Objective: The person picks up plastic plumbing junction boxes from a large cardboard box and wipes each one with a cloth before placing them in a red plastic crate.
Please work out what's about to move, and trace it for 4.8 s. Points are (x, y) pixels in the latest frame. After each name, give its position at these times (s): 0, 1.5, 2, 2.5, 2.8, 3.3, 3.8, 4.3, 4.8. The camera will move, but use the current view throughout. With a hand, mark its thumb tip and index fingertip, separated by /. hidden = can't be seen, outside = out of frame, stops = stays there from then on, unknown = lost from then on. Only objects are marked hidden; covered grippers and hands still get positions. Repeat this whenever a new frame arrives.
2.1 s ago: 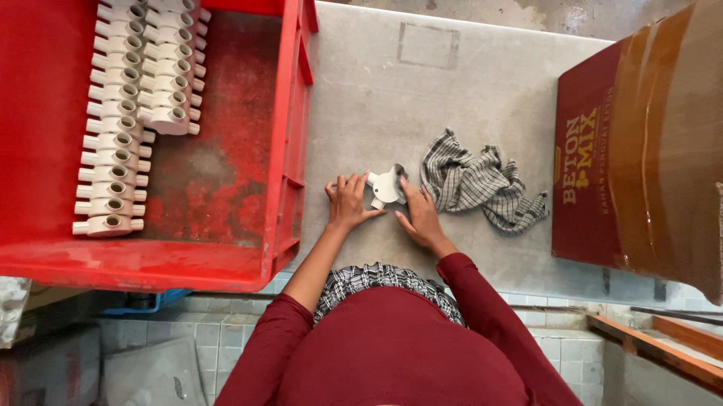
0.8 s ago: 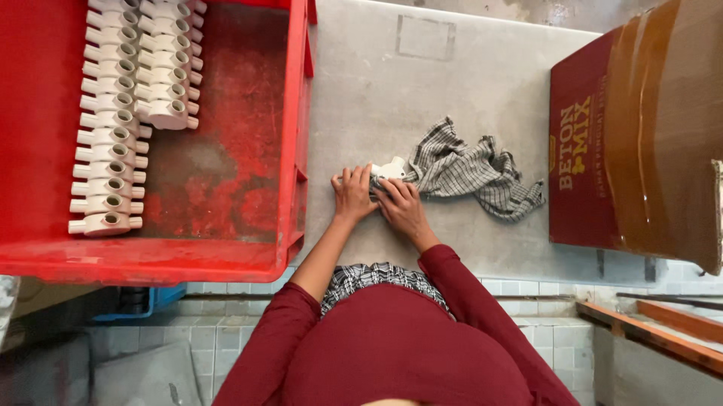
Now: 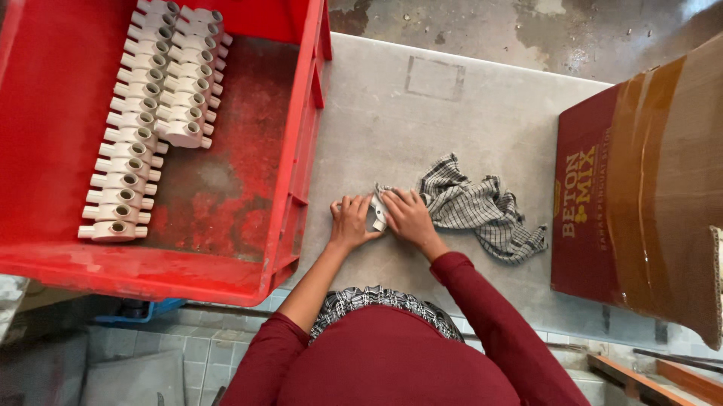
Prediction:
white plastic junction box: (382, 211) (390, 209) (390, 207) (398, 201) (394, 194) (394, 196) (392, 204) (394, 204) (381, 198)
left hand: (379, 235)/(370, 196) (383, 235)/(373, 194) (386, 233)/(373, 194) (402, 226)/(376, 196) (389, 218)/(372, 192) (379, 214)/(370, 192) (387, 228)/(372, 194) (386, 228)/(374, 191) (378, 214)/(370, 187)
right hand: (382, 213)/(379, 195) (399, 228)/(391, 212) (403, 212)/(404, 203) (410, 223)/(411, 216) (388, 224)/(401, 211) (379, 223)/(375, 210) (425, 208)/(423, 199) (420, 211)/(425, 196) (379, 205)/(377, 188)

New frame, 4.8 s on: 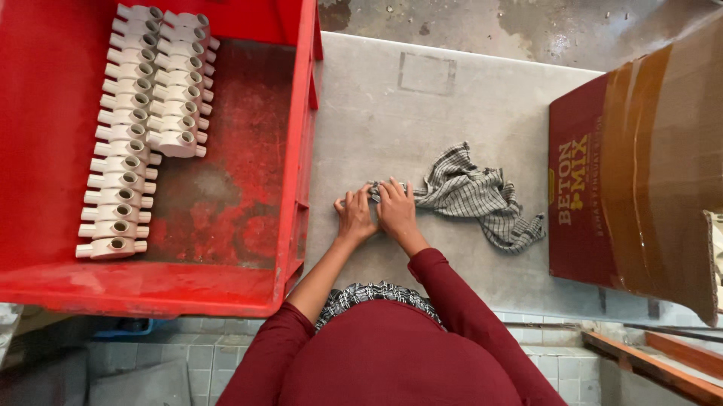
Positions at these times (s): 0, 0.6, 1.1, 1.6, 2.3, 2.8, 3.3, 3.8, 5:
white plastic junction box: (382, 196) (389, 201) (389, 203) (390, 204) (392, 204) (390, 201) (394, 204) (385, 208) (397, 204)
left hand: (380, 213)/(370, 186) (383, 227)/(373, 187) (384, 228)/(377, 187) (384, 228)/(377, 190) (382, 228)/(377, 191) (380, 226)/(375, 196) (385, 228)/(375, 193) (387, 230)/(374, 196) (397, 207)/(383, 198)
right hand: (380, 203)/(376, 186) (384, 222)/(380, 200) (398, 197)/(390, 183) (401, 210)/(394, 201) (421, 213)/(424, 209) (370, 224)/(370, 216) (416, 228)/(408, 223) (388, 197)/(382, 187) (408, 203)/(411, 197)

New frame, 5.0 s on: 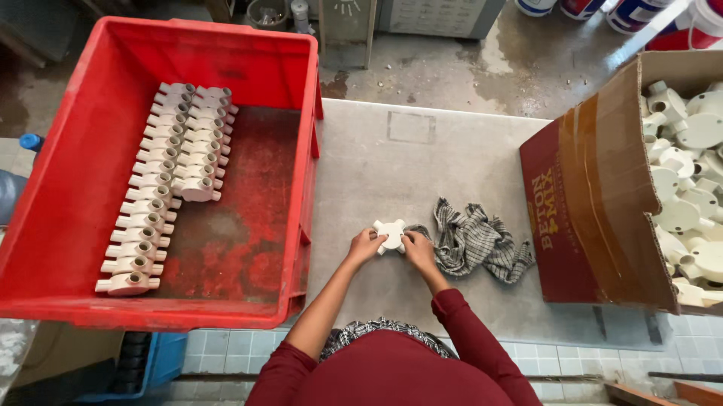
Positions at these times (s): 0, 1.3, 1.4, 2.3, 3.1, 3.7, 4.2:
white plastic junction box: (390, 236) (177, 152) (158, 163) (182, 206) (186, 207) stops
left hand: (389, 237)/(377, 231) (137, 144)/(153, 137) (110, 158)/(145, 157) (132, 183)/(164, 199) (148, 178)/(168, 196) (167, 183)/(172, 199) (179, 179)/(176, 189)
right hand: (399, 235)/(402, 231) (210, 163)/(213, 137) (192, 165)/(198, 149) (204, 196)/(207, 194) (205, 199)/(208, 199) (203, 200)/(207, 197) (214, 184)/(219, 182)

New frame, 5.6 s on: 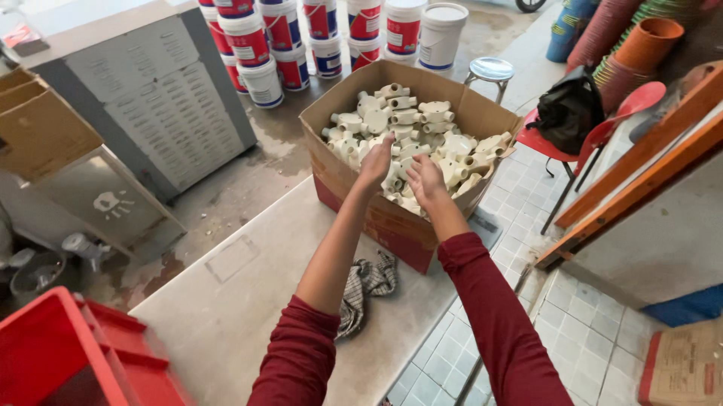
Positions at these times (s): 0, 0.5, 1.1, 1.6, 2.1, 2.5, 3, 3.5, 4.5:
white plastic junction box: hidden (385, 171) (387, 152) (321, 157) (212, 269) (247, 352) (281, 372) (278, 378) (274, 368)
black and white checked cloth: (364, 288) (364, 288) (364, 288) (364, 288) (364, 288) (364, 288) (364, 288) (357, 287) (341, 295)
left hand: (396, 131)/(390, 145) (396, 128)/(375, 152) (383, 123)/(375, 142) (301, 161)/(300, 153) (176, 289)/(191, 270) (218, 353)/(236, 350) (264, 367)/(271, 375) (288, 401)/(252, 376) (281, 393)/(256, 374)
right hand: (412, 154)/(417, 155) (392, 159)/(390, 170) (402, 146)/(400, 146) (343, 163)/(346, 145) (243, 258)/(233, 240) (261, 329)/(256, 325) (289, 355)/(286, 350) (312, 345)/(303, 346) (280, 389)/(265, 394)

